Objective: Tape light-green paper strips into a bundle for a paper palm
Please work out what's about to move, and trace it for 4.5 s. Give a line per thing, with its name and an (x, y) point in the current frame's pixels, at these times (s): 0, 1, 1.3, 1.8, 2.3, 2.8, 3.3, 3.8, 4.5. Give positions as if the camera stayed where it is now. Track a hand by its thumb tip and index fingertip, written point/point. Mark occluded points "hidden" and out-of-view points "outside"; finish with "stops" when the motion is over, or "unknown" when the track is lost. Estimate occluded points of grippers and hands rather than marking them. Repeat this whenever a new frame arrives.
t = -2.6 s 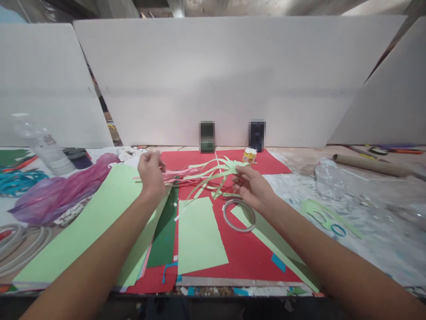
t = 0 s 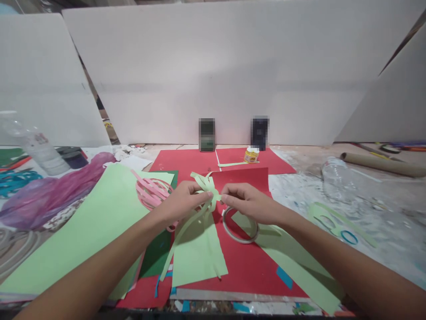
bundle of light-green paper strips: (210, 193) (210, 189) (210, 188) (210, 190) (189, 200) (182, 176) (191, 173) (193, 175) (200, 178)
light-green paper strip: hidden hidden hidden hidden (215, 163) (217, 138) (211, 184) (216, 177) (212, 182)
left hand: (215, 194)/(210, 206) (213, 190)/(196, 207) (214, 192)/(194, 207) (215, 192)/(215, 201) (187, 206)/(182, 215) (185, 176)/(174, 186) (192, 169)/(188, 185) (197, 173)/(191, 189) unknown
right hand: (221, 198)/(226, 207) (218, 192)/(224, 204) (219, 193)/(225, 205) (215, 194)/(219, 201) (213, 166)/(212, 166) (217, 141)/(217, 147) (203, 194)/(206, 195) (223, 168)/(217, 199) (211, 182)/(218, 197)

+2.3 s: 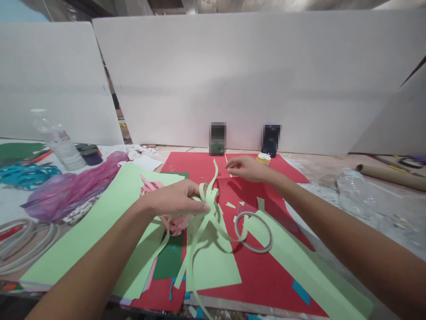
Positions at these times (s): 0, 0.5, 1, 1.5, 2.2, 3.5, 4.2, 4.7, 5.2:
bundle of light-green paper strips: (210, 204) (203, 180) (212, 178) (215, 180) (220, 184) (216, 188) (216, 193) (216, 191) (226, 199)
light-green paper strip: (231, 169) (235, 144) (232, 190) (239, 184) (233, 188) hidden hidden hidden hidden
light-green paper strip: (246, 171) (246, 171) (246, 171) (246, 171) (246, 171) (246, 171) (235, 167) (246, 161) (238, 208)
left hand: (209, 211)/(203, 219) (206, 180)/(194, 189) (214, 175)/(208, 189) (219, 179)/(212, 194) unknown
right hand: (228, 171)/(227, 171) (235, 147)/(233, 153) (225, 199)/(227, 201) (247, 176)/(239, 205) (232, 188)/(238, 203) (257, 162)/(262, 175) (231, 170)/(235, 173) (237, 149)/(242, 157) (234, 200)/(246, 212)

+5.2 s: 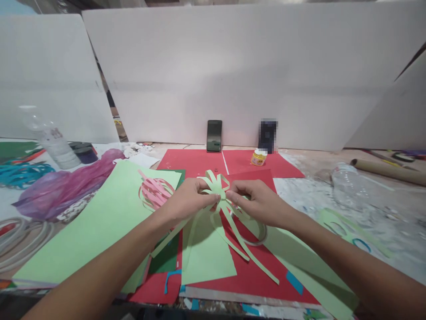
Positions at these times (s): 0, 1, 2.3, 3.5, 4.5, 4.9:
bundle of light-green paper strips: (219, 193) (216, 194) (218, 198) (225, 200) (224, 199) (229, 201)
white tape roll: (250, 227) (250, 227) (250, 227) (250, 227) (263, 228) (245, 183)
light-green paper strip: (231, 201) (228, 205) (235, 216) hidden hidden hidden
left hand: (220, 196)/(213, 207) (219, 201)/(225, 199) (219, 204)/(219, 209) (226, 205)/(228, 202) (212, 197)/(197, 192) (215, 167)/(207, 176)
right hand: (227, 194)/(239, 205) (226, 196)/(236, 208) (227, 200)/(227, 201) (227, 202)/(228, 207) (290, 243)/(291, 245) (269, 175)/(265, 182)

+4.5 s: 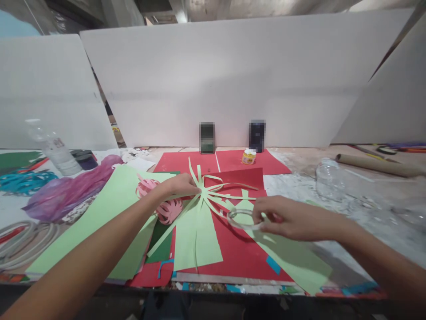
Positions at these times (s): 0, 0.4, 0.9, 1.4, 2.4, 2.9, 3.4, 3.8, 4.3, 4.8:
white tape roll: (245, 219) (228, 179) (223, 182) (227, 188) (226, 192) (226, 197) (238, 220) (245, 225) (245, 219) (242, 224)
left hand: (201, 194)/(186, 190) (201, 167)/(196, 175) (221, 184)/(222, 181) (220, 191)/(223, 183) (220, 193)/(222, 191) (220, 195)/(224, 195) (223, 201)/(225, 204) (222, 199)/(223, 204) (225, 200)/(229, 199) (221, 202)/(228, 203)
right hand: (261, 227)/(263, 229) (242, 171)/(241, 178) (232, 182)/(228, 183) (232, 191)/(226, 192) (232, 194)/(227, 191) (231, 197)/(224, 193) (232, 197)/(226, 205) (228, 205)/(230, 210) stops

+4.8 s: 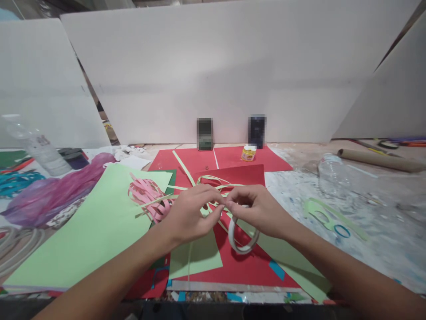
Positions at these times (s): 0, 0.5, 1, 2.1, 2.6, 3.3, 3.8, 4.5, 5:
white tape roll: (244, 232) (238, 195) (219, 210) (223, 212) (237, 204) (278, 201) stops
left hand: (219, 204)/(227, 206) (231, 210)/(231, 210) (213, 185)/(200, 212) (220, 207)/(206, 223) (219, 203)/(220, 219) (212, 187)/(209, 189) (206, 198)/(198, 190) (196, 190)/(193, 176) (196, 196)/(190, 200)
right hand: (226, 207)/(227, 214) (240, 175)/(238, 182) (244, 175)/(227, 184) (229, 197)/(235, 211) (234, 185)/(249, 203) (261, 193)/(271, 197) (206, 195)/(216, 202) (204, 180)/(215, 189) (204, 186)/(210, 189)

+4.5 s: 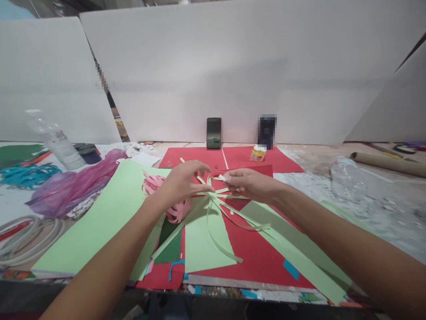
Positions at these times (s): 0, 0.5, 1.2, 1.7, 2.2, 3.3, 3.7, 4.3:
bundle of light-green paper strips: (209, 193) (214, 195) (231, 186) (232, 189) (233, 191) (235, 191) (232, 189) (230, 185)
left hand: (214, 187)/(210, 174) (210, 193)/(205, 197) (233, 185)/(223, 184) (230, 189)/(226, 188) (233, 190)/(229, 190) (233, 189)/(231, 190) (233, 189)/(230, 190) (231, 187)/(224, 182)
right hand: (224, 178)/(233, 187) (220, 184)/(225, 187) (238, 186)/(242, 194) (240, 194)/(246, 200) (244, 199)/(247, 203) (241, 190)/(248, 196) (237, 191)/(242, 197) (241, 180)/(235, 193)

